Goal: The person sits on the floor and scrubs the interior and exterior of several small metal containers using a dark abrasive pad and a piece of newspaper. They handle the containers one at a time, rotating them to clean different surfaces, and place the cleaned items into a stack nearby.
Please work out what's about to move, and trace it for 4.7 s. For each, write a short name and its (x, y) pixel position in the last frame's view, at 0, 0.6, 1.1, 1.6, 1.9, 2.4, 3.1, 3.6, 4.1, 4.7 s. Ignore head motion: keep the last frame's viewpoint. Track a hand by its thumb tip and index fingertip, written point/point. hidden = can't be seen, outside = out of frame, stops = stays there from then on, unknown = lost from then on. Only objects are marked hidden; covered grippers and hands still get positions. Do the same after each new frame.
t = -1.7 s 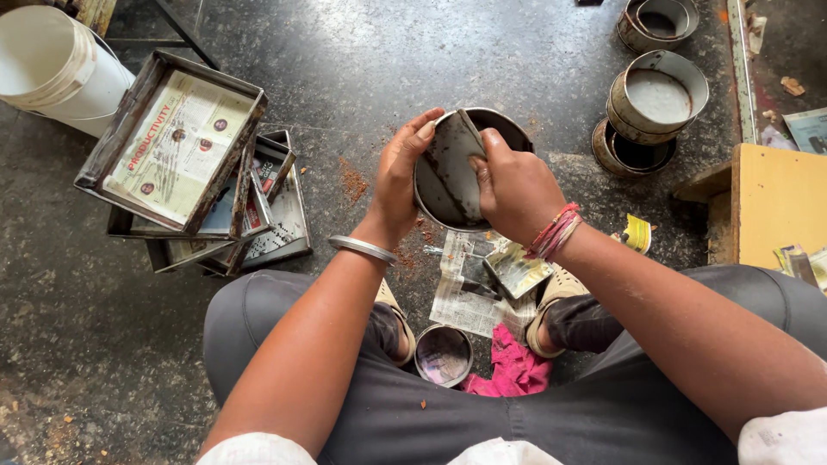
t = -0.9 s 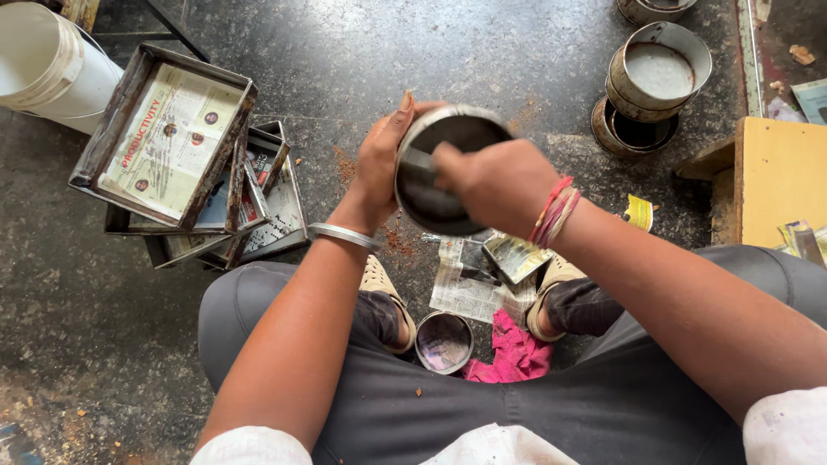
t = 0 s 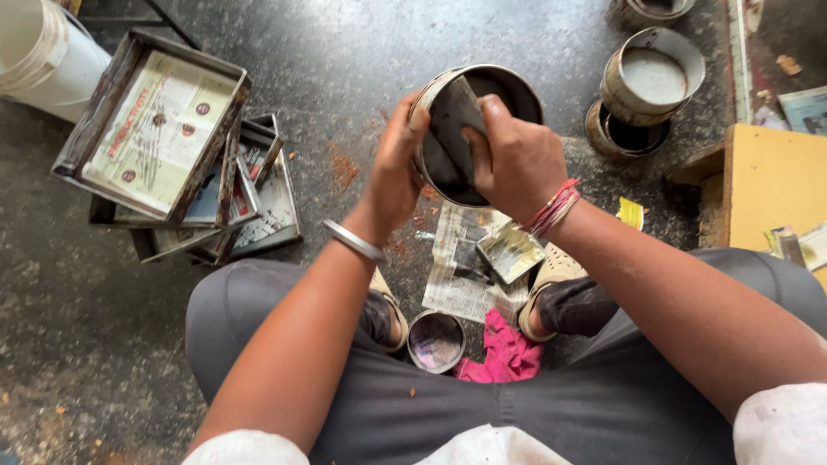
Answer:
small round metal tin: (478, 134) (471, 143) (467, 166) (438, 229) (432, 228) (418, 103) (366, 89) (408, 92) (444, 107) (443, 119)
flat metal scraper: (457, 123) (446, 131) (432, 166) (419, 249) (443, 262) (507, 97) (477, 151) (443, 286) stops
left hand: (408, 104)/(444, 97) (391, 108)/(432, 87) (410, 113)/(450, 95) (465, 191)/(479, 174) (457, 174)/(466, 174) (413, 138)/(427, 78) (384, 112)/(388, 61) (407, 120)/(394, 79) (442, 139)/(432, 93) (438, 91)/(422, 87)
right hand: (461, 137)/(471, 119) (452, 142)/(471, 122) (450, 180)/(464, 162) (452, 253)/(443, 251) (467, 249)/(452, 251) (528, 82)/(522, 72) (501, 132)/(497, 123) (475, 265)/(477, 265) (501, 256)/(505, 259) (557, 55)/(537, 85)

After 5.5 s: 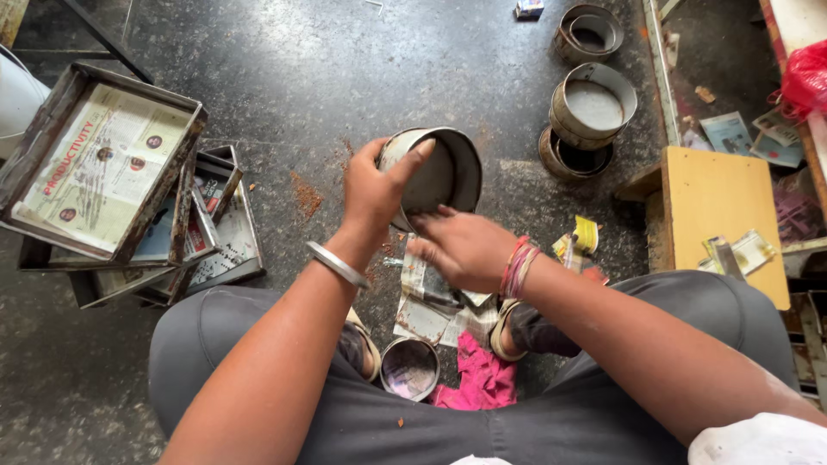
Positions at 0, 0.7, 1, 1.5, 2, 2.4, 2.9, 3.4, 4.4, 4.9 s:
small round metal tin: (432, 178) (439, 165) (436, 169) (441, 165) (448, 154) (448, 170) (435, 165) (431, 165) (439, 160) (419, 172)
left hand: (429, 144)/(414, 138) (430, 142)/(419, 132) (430, 144)/(416, 131) (421, 141)/(417, 120) (429, 154)/(420, 109) (435, 171)/(425, 119) (435, 164)/(422, 114) (433, 161)/(413, 117) (434, 156)/(415, 112) (420, 144)/(405, 113)
right hand: (417, 229)/(422, 191) (422, 223)/(427, 200) (422, 228)/(427, 192) (414, 230)/(435, 166) (456, 236)/(425, 202) (422, 255)/(421, 212) (420, 257)/(412, 208) (479, 153)/(472, 185) (413, 252)/(414, 208) (420, 256)/(395, 223)

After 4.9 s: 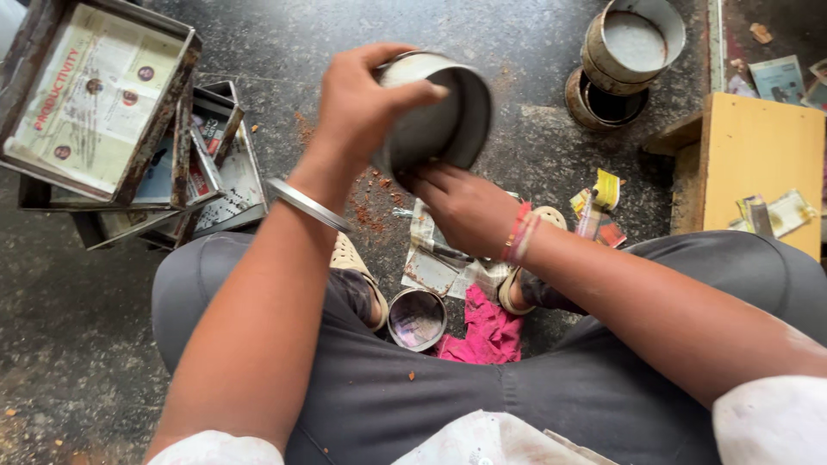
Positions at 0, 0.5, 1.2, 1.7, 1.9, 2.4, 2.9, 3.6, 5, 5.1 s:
small round metal tin: (430, 116) (445, 104) (435, 101) (425, 126) (456, 65) (429, 128) (418, 115) (448, 92) (438, 107) (429, 99)
left hand: (433, 83)/(416, 47) (435, 101)/(414, 61) (442, 112)/(416, 72) (446, 87)/(405, 43) (464, 101)/(398, 9) (430, 126)/(432, 60) (421, 117)/(408, 54) (460, 111)/(402, 19) (436, 103)/(389, 3) (431, 102)/(369, 5)
right hand: (430, 210)/(403, 174) (443, 179)/(436, 168) (448, 176)/(436, 147) (437, 196)/(415, 179) (440, 173)/(433, 165) (433, 198)/(419, 172) (452, 200)/(436, 178) (427, 185)/(424, 165) (434, 204)/(411, 167) (420, 203)/(390, 160)

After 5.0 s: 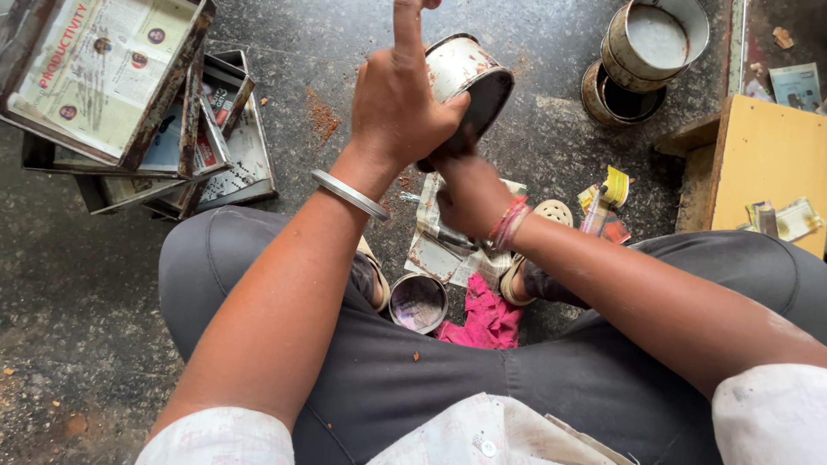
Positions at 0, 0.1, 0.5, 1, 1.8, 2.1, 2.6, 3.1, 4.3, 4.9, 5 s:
small round metal tin: (463, 93) (455, 84) (419, 63) (466, 73) (488, 85) (475, 121) (329, 92) (292, 108) (465, 148) (477, 150) (477, 156)
greasy yellowish piece of newspaper: hidden hidden hidden hidden hidden hidden (621, 260) (635, 279) hidden (507, 133) (498, 136)
left hand: (459, 89)/outside (455, 87)/outside (419, 49)/outside (444, 80)/outside (450, 82)/outside (456, 68)/(404, 14) (426, 81)/(399, 57) (349, 101)/(334, 102) (508, 101)/(491, 88) (498, 96)/(468, 92) (499, 102)/(466, 93)
right hand: (447, 193)/(426, 155) (436, 190)/(408, 145) (495, 94)/(499, 123) (500, 201)/(497, 194) (492, 193)/(471, 169) (627, 119)/(603, 65) (659, 325)/(666, 316) (613, 295)/(646, 293) outside (504, 198)/(502, 181) (497, 191)/(482, 170)

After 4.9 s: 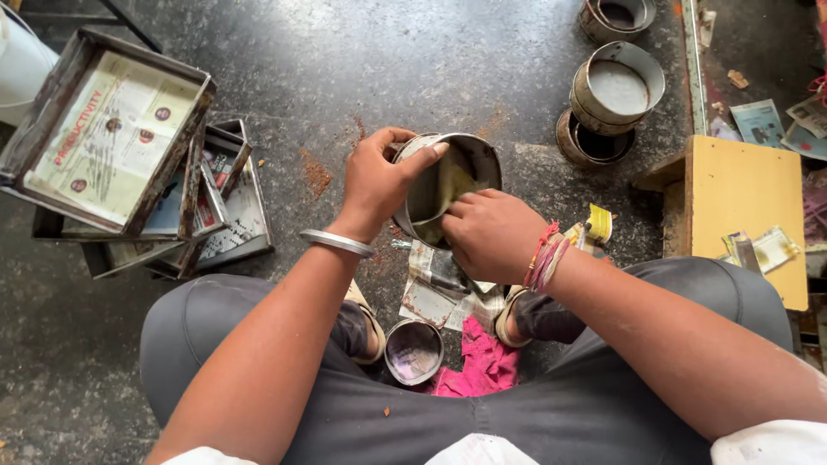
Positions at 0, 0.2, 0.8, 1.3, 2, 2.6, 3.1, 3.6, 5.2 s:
small round metal tin: (447, 189) (447, 194) (452, 186) (459, 191) outside (217, 303) (203, 311) stops
large round metal tin: (619, 85) (619, 85) (619, 85) (619, 85) (619, 85) (619, 85) (619, 85) (585, 78) (305, 156)
greasy yellowish piece of newspaper: (451, 183) (439, 188) (447, 177) (443, 196) outside (205, 310) (231, 266) (273, 193) hidden
left hand: (438, 150)/(415, 144) (440, 155)/(414, 145) (439, 153)/(418, 150) (446, 155)/(421, 144) outside (162, 314)/(190, 317) (454, 123)/(435, 89) (431, 167)/(432, 90) (264, 137)/(222, 112)
right hand: (454, 245)/(452, 228) (443, 241)/(429, 220) (437, 230)/(435, 184) (454, 228)/(428, 183) (541, 146)/(540, 122) (514, 176)/(504, 128) (574, 169)/(577, 162) (573, 135)/(588, 109) (346, 199)/(361, 186)

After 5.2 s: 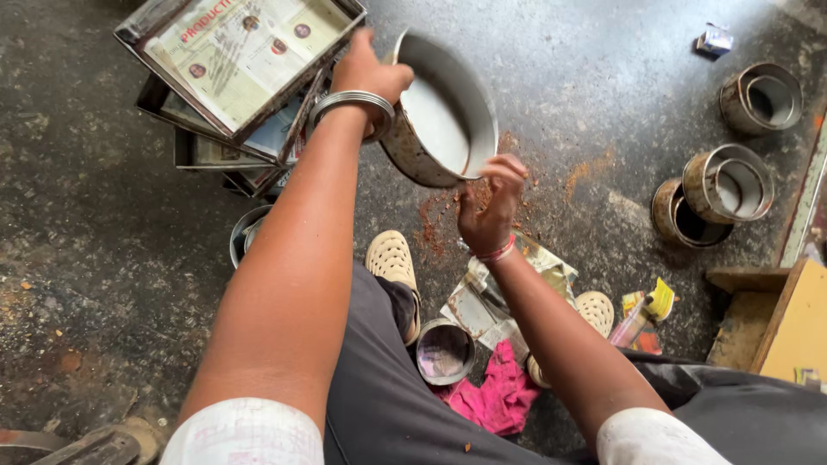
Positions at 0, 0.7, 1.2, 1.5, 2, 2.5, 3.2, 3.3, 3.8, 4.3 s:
flat metal scraper: (470, 310) (470, 310) (470, 310) (450, 284) (511, 198) (639, 214) (645, 182) (669, 184) (701, 192) (677, 195)
large round metal tin: (439, 110) (468, 111) (465, 105) (470, 114) (478, 131) outside outside outside outside outside
left hand: (402, 70)/(365, 23) (465, 76)/(464, 53) (465, 76)/(468, 54) unknown
right hand: (463, 173)/(485, 167) (457, 299)/(471, 266) (449, 307)/(462, 268) (443, 308)/(458, 266) (523, 202)/(522, 191) (653, 185)/(640, 177) (641, 188)/(650, 175) (658, 182)/(667, 175) (674, 183)/(704, 162) (664, 177)/(669, 166)

